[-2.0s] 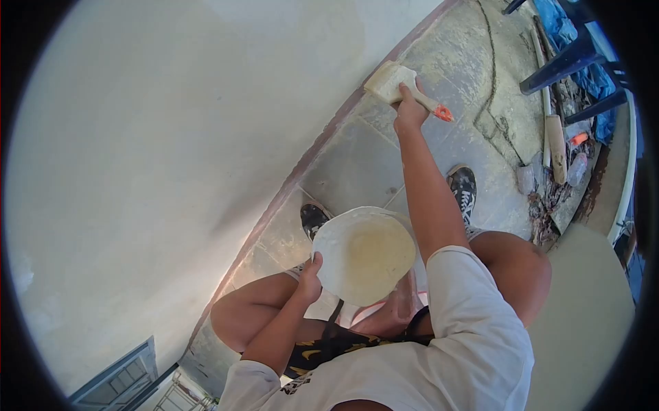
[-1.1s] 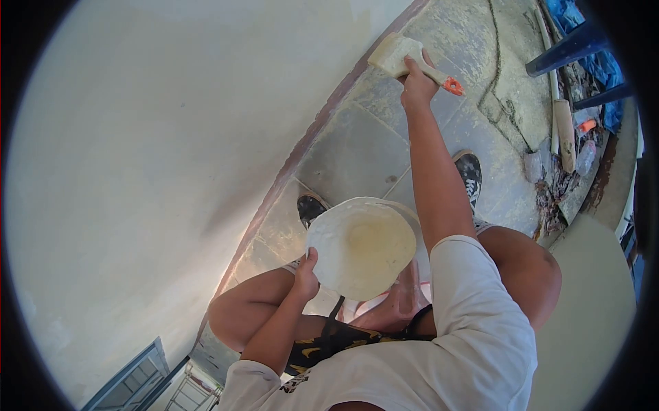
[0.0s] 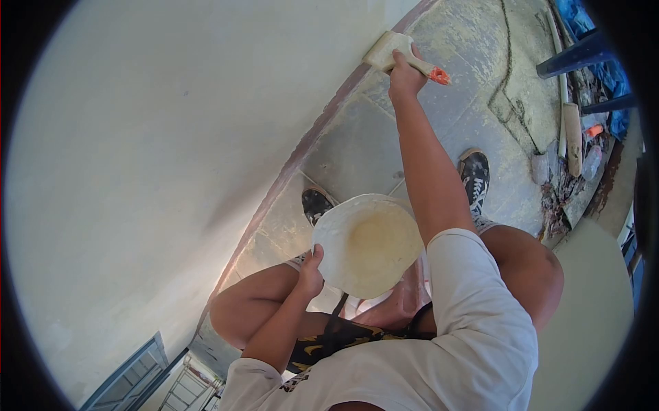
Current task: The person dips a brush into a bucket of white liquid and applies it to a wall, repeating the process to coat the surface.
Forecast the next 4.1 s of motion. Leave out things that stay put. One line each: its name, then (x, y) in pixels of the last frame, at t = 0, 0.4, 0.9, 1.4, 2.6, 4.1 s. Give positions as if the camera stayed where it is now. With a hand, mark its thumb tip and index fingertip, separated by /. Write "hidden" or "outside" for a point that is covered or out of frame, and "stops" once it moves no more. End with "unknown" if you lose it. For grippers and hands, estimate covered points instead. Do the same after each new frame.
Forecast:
wide paintbrush with orange-tipped handle: (402, 55) (409, 62) (415, 53) (411, 50) (425, 44) (431, 45)
right hand: (394, 51)/(409, 44) (406, 58)/(422, 51) (411, 50)/(427, 44) (407, 46)/(422, 41) (422, 38)/(438, 34) (427, 38)/(443, 34)

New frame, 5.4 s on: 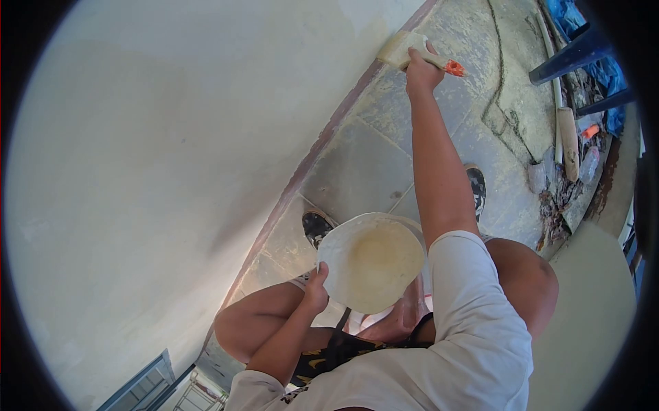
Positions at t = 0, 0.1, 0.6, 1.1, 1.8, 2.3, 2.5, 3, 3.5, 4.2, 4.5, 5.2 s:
wide paintbrush with orange-tipped handle: (415, 53) (418, 52) (431, 47) (410, 44) outside (401, 19) outside outside (398, 372) (369, 357) (367, 369) (419, 281)
white plastic paint bucket: (371, 263) (369, 262) (371, 259) (376, 255) (380, 248) (378, 247) (386, 244) (391, 302) (359, 365) (340, 349) (362, 295) (362, 241)
left hand: (322, 261)/(332, 259) (320, 260)/(331, 258) (323, 256)/(335, 254) (327, 251)/(340, 249) (330, 244)/(342, 240) (329, 244)/(342, 242) (331, 240)/(348, 238) (306, 310)/(334, 265) (297, 367)/(304, 314) (285, 352)/(293, 303) (293, 303)/(320, 270) (300, 259)/(325, 234)

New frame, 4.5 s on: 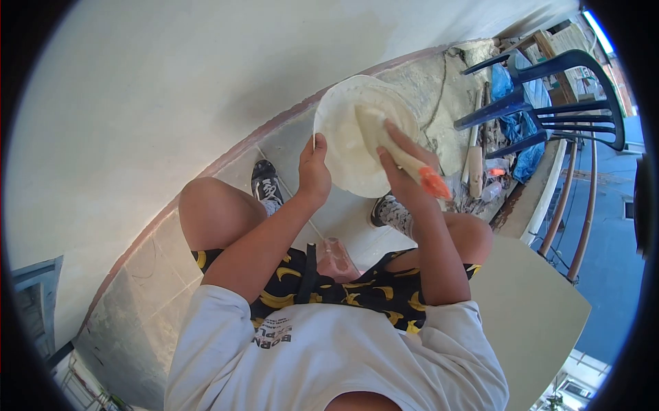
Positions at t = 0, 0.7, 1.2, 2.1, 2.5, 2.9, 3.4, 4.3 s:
wide paintbrush with orange-tipped handle: (393, 147) (399, 137) (390, 43) (387, 44) (398, 54) outside outside outside
white plastic paint bucket: (369, 136) (348, 137) (340, 157) (342, 161) (343, 160) stops
left hand: (318, 133)/(332, 129) (304, 133)/(318, 133) (299, 148)/(310, 156) (303, 150)/(309, 154) (302, 150)/(312, 156) (305, 151)/(315, 155) (304, 148)/(314, 149) (306, 146)/(316, 147)
right hand: (385, 151)/(391, 122) (408, 135)/(411, 120) (393, 38)/(402, 39) (392, 38)/(401, 38) (400, 49)/(410, 50) outside outside outside

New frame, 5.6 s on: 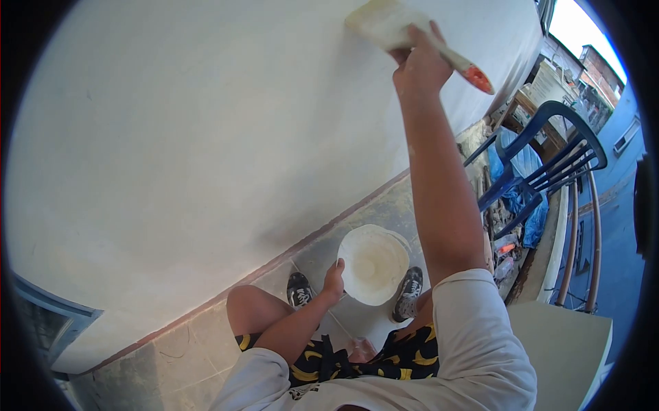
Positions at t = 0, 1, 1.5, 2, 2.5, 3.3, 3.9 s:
wide paintbrush with orange-tipped handle: (412, 36) (412, 42) (424, 75) (418, 114) (410, 150) (431, 135) (454, 144)
white plastic paint bucket: (373, 265) (368, 258) (370, 258) (366, 256) (365, 254) (365, 257) (377, 252)
right hand: (413, 28)/(428, 22) (411, 29)/(425, 21) (424, 61)/(434, 55) (413, 106)/(424, 104) (407, 143)/(415, 141) (431, 131)/(441, 126) (458, 140)/(463, 127)

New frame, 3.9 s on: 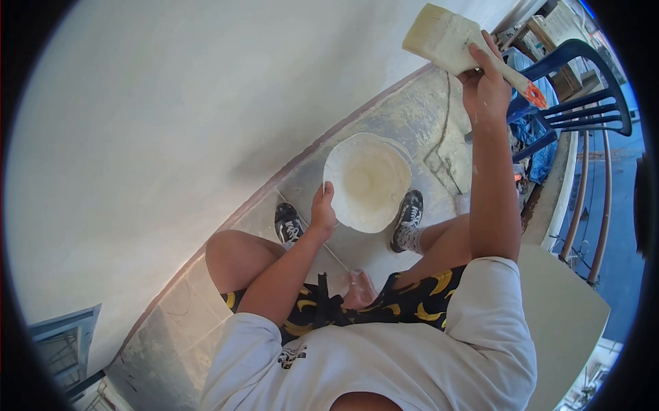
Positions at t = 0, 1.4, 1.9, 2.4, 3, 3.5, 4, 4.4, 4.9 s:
wide paintbrush with orange-tipped handle: (466, 51) (386, 186) (390, 193) (397, 230) (410, 195) (430, 115) (418, 73) (437, 43) (431, 42)
white plastic paint bucket: (367, 183) (371, 210) (368, 204) (358, 206) (357, 181) (350, 186) (353, 184) (355, 189) (359, 184)
left hand: (326, 180)/(338, 176) (325, 231)/(331, 197) (321, 225)/(329, 195) (317, 212)/(333, 205) (318, 191)/(332, 183) (311, 195)/(321, 188) (316, 188)/(329, 187) (318, 192)/(329, 191) (322, 185)/(332, 187)
right hand: (474, 47)/(479, 32) (381, 193)/(380, 167) (382, 204)/(380, 177) (390, 239)/(393, 219) (404, 196)/(413, 173) (438, 115)/(440, 106) (419, 63)/(429, 61) (438, 37)/(445, 34) (433, 35)/(441, 34)

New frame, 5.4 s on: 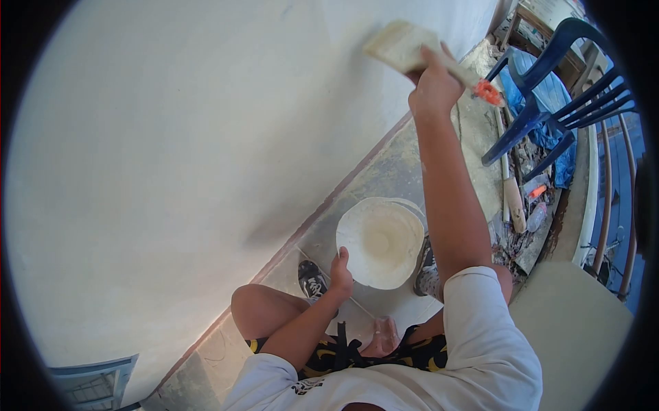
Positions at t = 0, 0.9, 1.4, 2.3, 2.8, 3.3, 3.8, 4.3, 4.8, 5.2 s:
wide paintbrush with orange-tipped handle: (426, 58) outside outside (347, 119) (375, 135) (437, 237) (417, 233) (397, 232) (414, 261) (392, 274)
white plastic paint bucket: (379, 244) (383, 240) (384, 241) (366, 247) (365, 240) (390, 239) (392, 251) (381, 249) (372, 247) (371, 246)
left hand: (341, 247)/(353, 244) (343, 243)/(354, 239) (344, 244)/(355, 240) (329, 249)/(340, 243) (326, 247)/(338, 239) (345, 249)/(358, 233) (348, 268)/(355, 239) unknown
right hand: (424, 47)/(439, 42) outside outside (341, 111)/(364, 98) (377, 133)/(395, 115) (435, 239)/(438, 214) (408, 238)/(411, 215) (388, 238)/(391, 214) (395, 265)/(400, 241) (392, 278)/(396, 261)

